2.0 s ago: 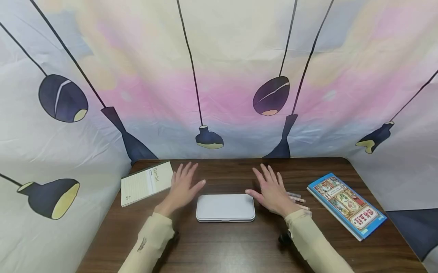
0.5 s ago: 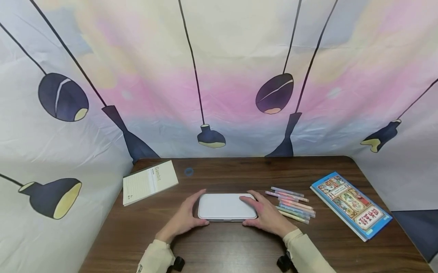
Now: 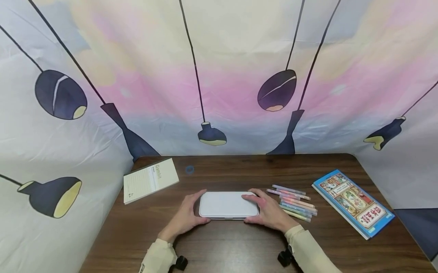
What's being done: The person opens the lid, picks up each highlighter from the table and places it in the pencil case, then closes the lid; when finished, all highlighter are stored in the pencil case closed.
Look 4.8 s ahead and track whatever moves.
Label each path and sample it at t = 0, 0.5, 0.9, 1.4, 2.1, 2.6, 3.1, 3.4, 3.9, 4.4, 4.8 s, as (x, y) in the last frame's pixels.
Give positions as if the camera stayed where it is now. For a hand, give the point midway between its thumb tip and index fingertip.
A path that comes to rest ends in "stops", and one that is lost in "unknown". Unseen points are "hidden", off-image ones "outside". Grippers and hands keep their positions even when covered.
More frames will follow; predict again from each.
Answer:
white pencil case: (229, 206) (229, 205) (230, 203) (231, 198) stops
yellow highlighter: (296, 215) (296, 215) (296, 215) (296, 215) (296, 215) (296, 215) (296, 215) (296, 215) (296, 215) (296, 215) (285, 215)
right hand: (238, 209) (238, 205) (240, 189) (246, 172) (247, 191) (244, 197) (243, 198) (244, 197) (270, 202) (294, 219) (294, 221)

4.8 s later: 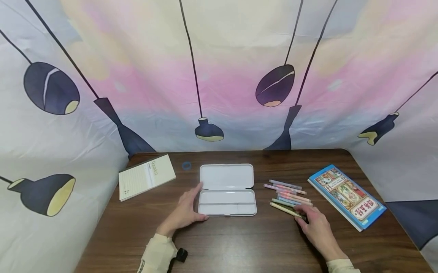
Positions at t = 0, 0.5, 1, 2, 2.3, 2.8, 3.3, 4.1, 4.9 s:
yellow highlighter: (286, 210) (284, 208) (272, 203) (229, 200) (221, 202) (218, 208) stops
right hand: (290, 215) (289, 213) (276, 206) (230, 201) (223, 202) (220, 207) (220, 209) (221, 207) (281, 201)

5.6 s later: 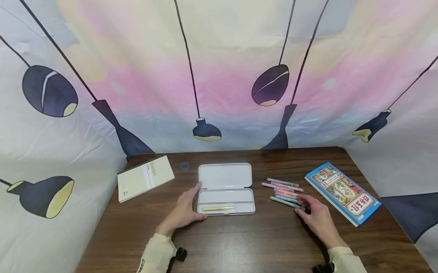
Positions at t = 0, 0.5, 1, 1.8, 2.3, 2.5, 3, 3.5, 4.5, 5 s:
green highlighter: (287, 202) (287, 203) (284, 202) (255, 193) (230, 195) (223, 198) (218, 204) stops
right hand: (291, 204) (290, 205) (289, 204) (258, 193) (233, 195) (226, 197) (220, 201) (220, 202) (250, 192) (290, 193)

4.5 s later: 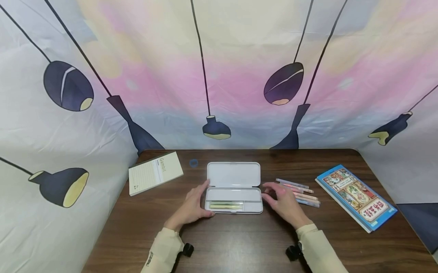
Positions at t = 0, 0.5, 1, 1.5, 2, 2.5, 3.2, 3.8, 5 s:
blue highlighter: (305, 202) (305, 202) (305, 202) (301, 202) (299, 202) (295, 197) (252, 189) (227, 199) (224, 208)
right hand: (258, 192) (300, 195) (308, 201) (306, 204) (305, 205) (300, 198) (257, 190) (229, 198) (226, 206)

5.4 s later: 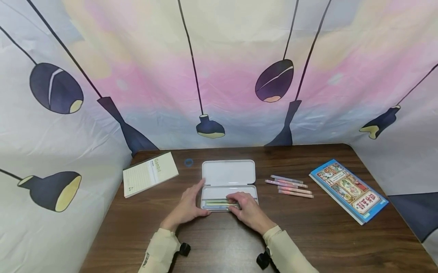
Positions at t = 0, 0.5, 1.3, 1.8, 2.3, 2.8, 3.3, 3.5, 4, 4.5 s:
coral pink highlighter: (296, 194) (296, 194) (296, 194) (295, 194) (292, 194) (271, 188) (237, 189) (230, 191) (227, 194) (226, 194)
right hand: (222, 204) (246, 197) (301, 193) (300, 195) (297, 196) (275, 188) (240, 190) (231, 190) (227, 192) (228, 193)

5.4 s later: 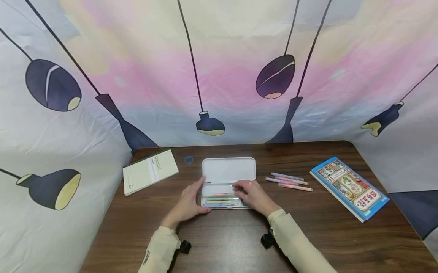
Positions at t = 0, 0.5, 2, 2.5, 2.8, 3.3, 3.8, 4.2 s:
peach highlighter: (295, 187) (295, 187) (295, 188) (286, 185) (273, 181) (242, 182) (227, 186) (226, 189)
right hand: (229, 191) (244, 185) (298, 189) (292, 187) (277, 183) (244, 182) (227, 185) (226, 188)

